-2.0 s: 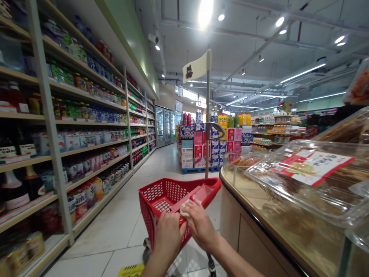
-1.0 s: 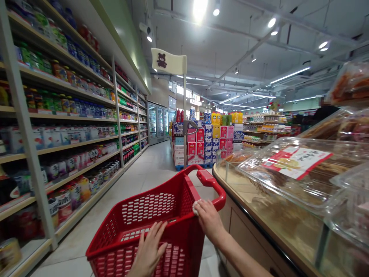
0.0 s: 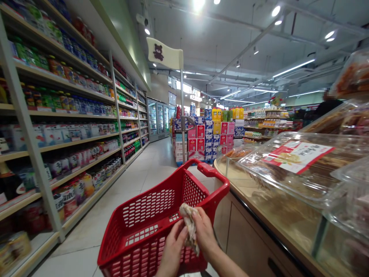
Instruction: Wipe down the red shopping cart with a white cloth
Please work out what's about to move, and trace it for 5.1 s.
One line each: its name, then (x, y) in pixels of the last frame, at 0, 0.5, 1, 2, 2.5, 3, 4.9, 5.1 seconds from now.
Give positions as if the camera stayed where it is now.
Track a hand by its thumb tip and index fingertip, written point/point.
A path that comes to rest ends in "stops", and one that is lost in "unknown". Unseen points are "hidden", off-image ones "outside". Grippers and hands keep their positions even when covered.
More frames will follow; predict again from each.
red shopping cart: (164, 222) (164, 222) (163, 217) (162, 214) hidden hidden (176, 218) (176, 217)
white cloth: (190, 225) (195, 238) (218, 192) (224, 184) (209, 178) (200, 190) hidden (192, 218)
left hand: (184, 228)/(186, 220) (198, 230)/(199, 228) (175, 226)/(176, 216) (154, 239)/(158, 218) unknown
right hand: (194, 212)/(188, 213) (196, 256)/(191, 222) (223, 199)/(217, 185) (222, 196)/(218, 185) (212, 194)/(205, 187) (202, 195)/(196, 190) (208, 200)/(207, 187) (211, 203)/(209, 190)

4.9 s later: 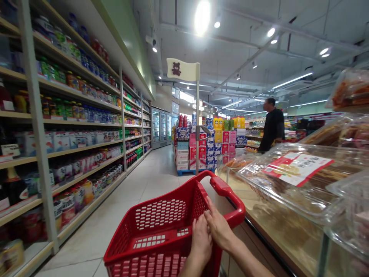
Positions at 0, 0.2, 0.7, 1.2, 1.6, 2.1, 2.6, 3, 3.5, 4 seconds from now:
red shopping cart: (173, 229) (173, 228) (170, 230) (169, 234) (170, 243) (173, 245) (173, 242) (171, 242) (171, 234) (170, 233)
white cloth: hidden (190, 230) (185, 237) (182, 241) (172, 248) (144, 258) (116, 260) (112, 259) (139, 253) (157, 251)
left hand: (212, 229)/(213, 215) (186, 237)/(190, 229) (180, 246)/(186, 231) (174, 249)/(183, 235) (161, 260)/(169, 243) (129, 275)/(140, 254) (116, 276)/(127, 253) (113, 273)/(125, 250) (127, 267)/(140, 242) (141, 269)/(155, 248)
right hand: (206, 210)/(206, 197) (209, 214)/(208, 201) (207, 221)/(204, 208) (207, 223)/(203, 211) (205, 228)/(201, 220) (206, 229)/(203, 225) (207, 232)/(203, 228) (207, 230)/(202, 227) (206, 230)/(201, 229) (207, 228)/(203, 224)

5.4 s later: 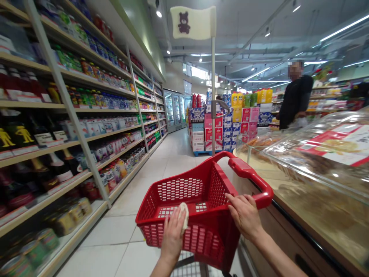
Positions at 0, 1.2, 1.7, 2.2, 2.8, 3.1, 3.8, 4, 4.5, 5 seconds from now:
red shopping cart: (195, 209) (197, 211) (192, 212) (190, 207) (190, 205) (192, 205) (186, 203) (186, 204) (189, 204) (191, 207)
white cloth: (183, 216) (180, 227) (217, 228) (235, 228) (252, 203) (236, 219) (258, 182) (236, 205) (228, 215) (208, 206)
left hand: (182, 223)/(191, 207) (179, 243)/(183, 230) (189, 226)/(195, 213) (185, 216)/(189, 208) (185, 218)/(190, 208) (212, 224)/(211, 208) (190, 209)/(187, 198) (178, 218)/(179, 204) (177, 225)/(181, 206) (154, 230)/(163, 212)
right hand: (230, 204)/(225, 194) (230, 207)/(225, 200) (223, 231)/(220, 214) (247, 238)/(233, 227) (257, 215)/(251, 201) (242, 215)/(237, 216) (259, 197)/(253, 185) (244, 215)/(235, 207) (231, 218)/(222, 210) (211, 228)/(202, 218)

